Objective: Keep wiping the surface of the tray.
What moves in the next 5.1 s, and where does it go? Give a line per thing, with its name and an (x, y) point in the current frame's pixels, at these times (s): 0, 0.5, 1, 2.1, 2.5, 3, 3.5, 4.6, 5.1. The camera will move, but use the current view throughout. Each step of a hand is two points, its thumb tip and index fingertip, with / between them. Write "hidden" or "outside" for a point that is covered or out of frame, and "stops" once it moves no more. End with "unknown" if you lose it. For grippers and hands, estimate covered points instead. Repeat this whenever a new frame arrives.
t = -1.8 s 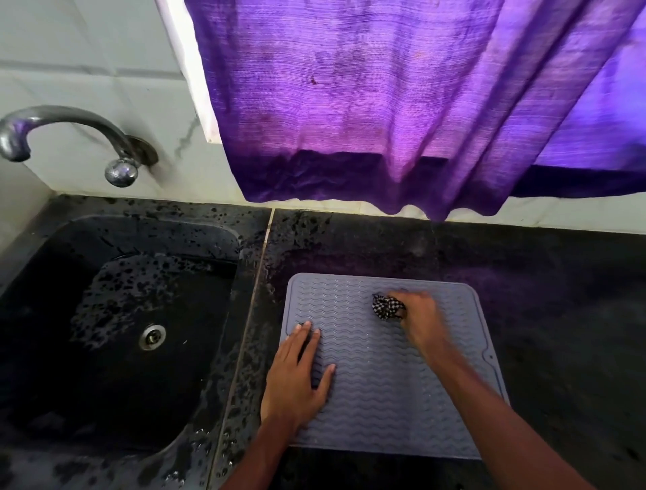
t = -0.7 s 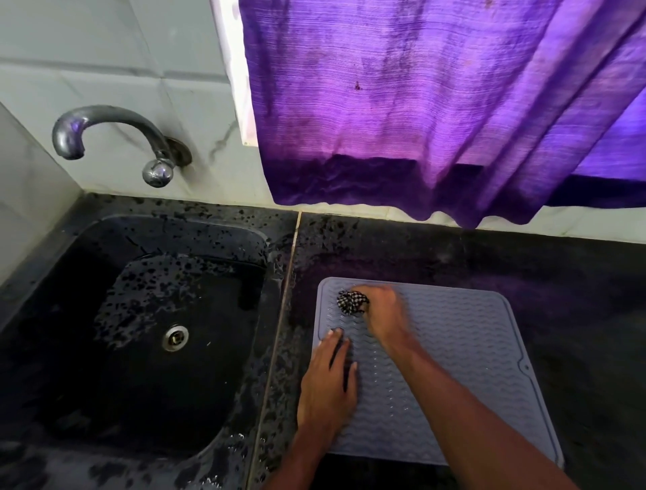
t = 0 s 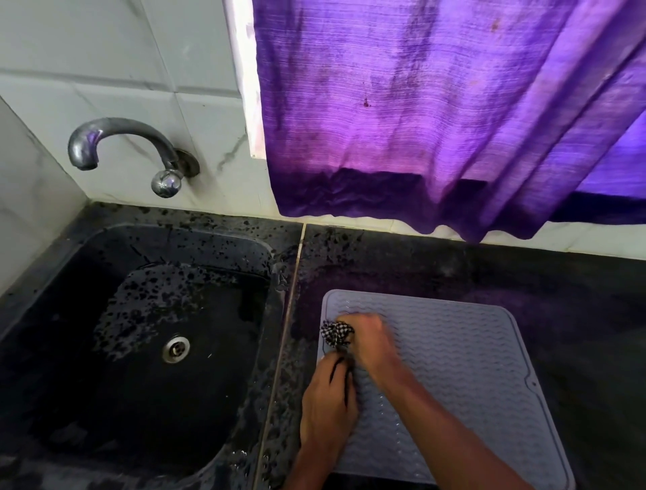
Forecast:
black and white checkered cloth: (337, 333) (356, 335) (392, 338) (449, 333) (465, 335) (493, 340) (494, 356) (439, 360) (406, 356)
left hand: (348, 377)/(348, 363) (356, 377)/(351, 365) (359, 377)/(352, 363) (370, 383)/(357, 347) (370, 383)/(357, 348) (370, 383)/(357, 348) (370, 383)/(357, 348) (348, 375)/(339, 344) (341, 376)/(335, 341)
right hand: (348, 338)/(341, 339) (363, 338)/(349, 326) (392, 344)/(384, 327) (457, 344)/(439, 328) (474, 341)/(457, 328) (505, 350)/(484, 326) (510, 368)/(485, 340) (460, 374)/(433, 353) (420, 365)/(398, 348)

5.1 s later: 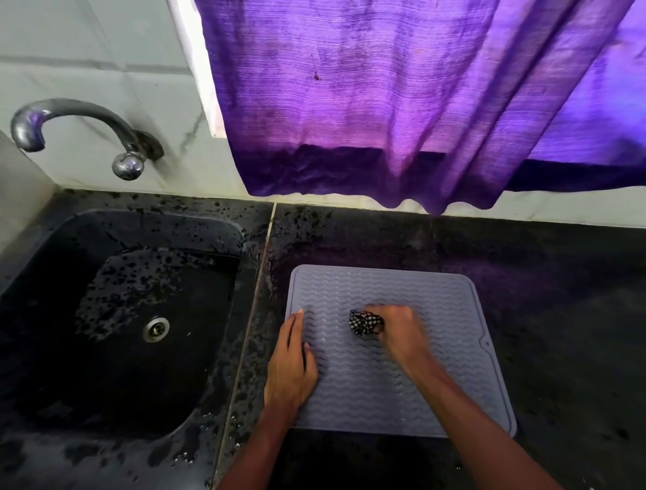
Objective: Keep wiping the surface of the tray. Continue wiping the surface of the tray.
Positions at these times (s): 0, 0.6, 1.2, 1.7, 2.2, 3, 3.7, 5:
black and white checkered cloth: (366, 322) (323, 326) (313, 330) (319, 343) (330, 349) (377, 351) (424, 346) (466, 360)
left hand: (304, 343)/(300, 312) (297, 349)/(294, 309) (305, 347)/(297, 312) (319, 355)/(306, 314) (330, 353)/(308, 313) (342, 357)/(316, 319) (340, 354)/(316, 320) (321, 346)/(312, 330)
right hand: (379, 330)/(359, 315) (340, 327)/(323, 327) (325, 333)/(309, 327) (328, 347)/(309, 341) (349, 356)/(327, 344) (396, 368)/(369, 338) (435, 359)/(413, 338) (488, 380)/(456, 346)

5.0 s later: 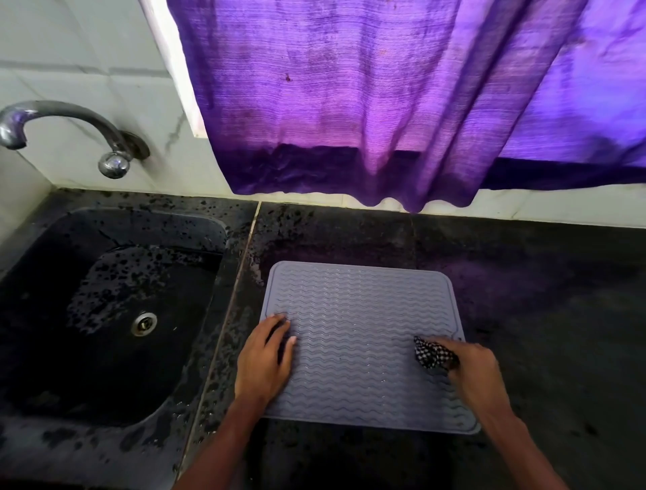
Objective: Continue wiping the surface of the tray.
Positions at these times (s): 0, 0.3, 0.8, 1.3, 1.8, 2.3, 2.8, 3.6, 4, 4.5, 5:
black and white checkered cloth: (435, 355) (423, 358) (379, 351) (322, 357) (298, 358) (273, 359) (291, 375) (329, 375) (356, 375) (391, 368) (426, 366)
left hand: (293, 338)/(286, 324) (276, 350)/(274, 333) (278, 352)/(276, 333) (272, 350)/(268, 328) (267, 347)/(268, 328) (253, 343)/(264, 323) (261, 354)/(263, 327) (284, 348)/(279, 325) stops
right hand: (456, 374)/(426, 340) (443, 378)/(413, 344) (403, 381)/(369, 341) (337, 377)/(317, 346) (313, 369)/(293, 346) (294, 378)/(276, 350) (307, 403)/(286, 365) (353, 391)/(329, 361) (384, 404)/(357, 363) (419, 395)/(392, 356) (449, 395)/(421, 356)

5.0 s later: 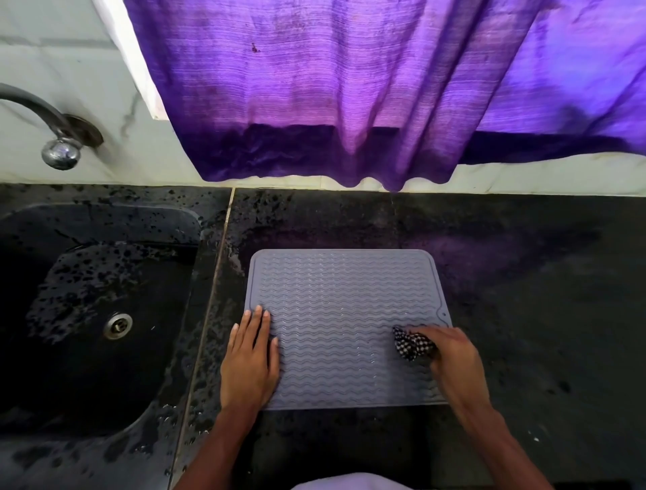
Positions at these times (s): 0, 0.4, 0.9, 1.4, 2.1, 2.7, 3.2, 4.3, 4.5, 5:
black and white checkered cloth: (414, 343) (432, 348) (429, 363) (420, 369) (375, 380) (346, 383) (313, 390) (361, 363) (300, 380) (468, 366)
left hand: (273, 340)/(264, 316) (272, 340)/(264, 316) (272, 340)/(263, 314) (273, 340)/(265, 314) (270, 342)/(263, 320) (271, 341)/(264, 320) (268, 339)/(265, 321) (246, 360)/(250, 325) (251, 343)/(252, 325) (250, 345)/(252, 326)
right hand: (437, 369)/(409, 334) (456, 377)/(428, 340) (452, 386)/(425, 352) (451, 403)/(422, 361) (402, 403)/(375, 368) (375, 403)/(349, 368) (339, 410)/(309, 379) (383, 383)/(356, 352) (317, 393)/(292, 366) (496, 396)/(466, 358)

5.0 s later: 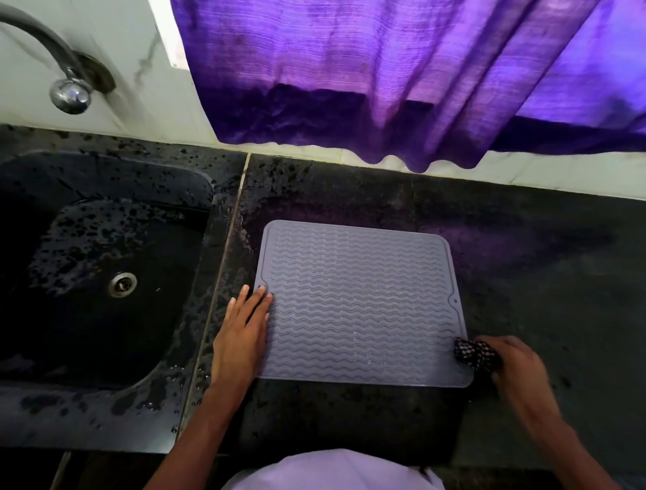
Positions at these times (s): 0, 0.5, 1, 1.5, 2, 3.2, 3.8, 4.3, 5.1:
black and white checkered cloth: (476, 355) (315, 362) (455, 355) (356, 348) (435, 327) (277, 317) (460, 320) (295, 291) (366, 272)
left hand: (261, 315)/(262, 296) (252, 324)/(267, 292) (254, 322)/(269, 293) (266, 315)/(268, 292) (264, 310)/(271, 291) (254, 324)/(259, 296) (257, 325)/(268, 291) (270, 315)/(273, 285) (285, 297)/(278, 278)
right hand: (502, 386)/(475, 346) (341, 366)/(315, 347) (472, 377)/(452, 340) (378, 362)/(356, 335) (449, 344)/(436, 315) (305, 327)/(276, 301) (481, 340)/(460, 310) (313, 298)/(294, 276) (380, 292)/(363, 258)

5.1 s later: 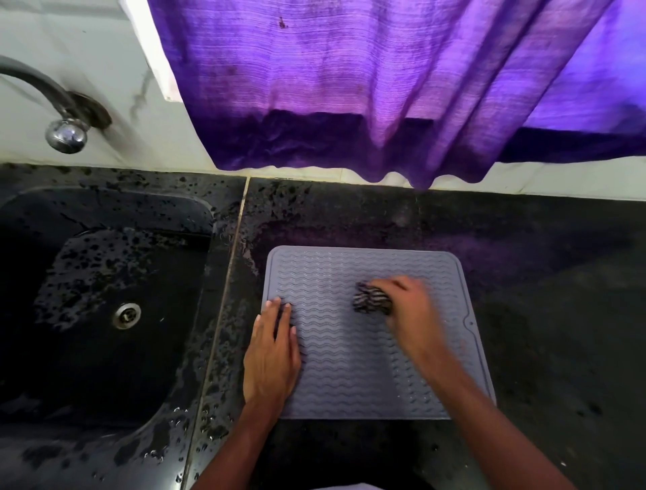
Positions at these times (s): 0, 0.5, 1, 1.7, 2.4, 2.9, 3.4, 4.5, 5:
black and white checkered cloth: (372, 299) (386, 309) (371, 298) (449, 301) (316, 286) (424, 285) (303, 261) (405, 264) (401, 263)
right hand: (388, 320)/(369, 284) (406, 325)/(384, 293) (389, 321)/(369, 286) (463, 325)/(447, 291) (331, 290)/(310, 270) (428, 296)/(417, 274) (322, 263)/(303, 245) (416, 272)/(405, 259) (398, 269)/(389, 259)

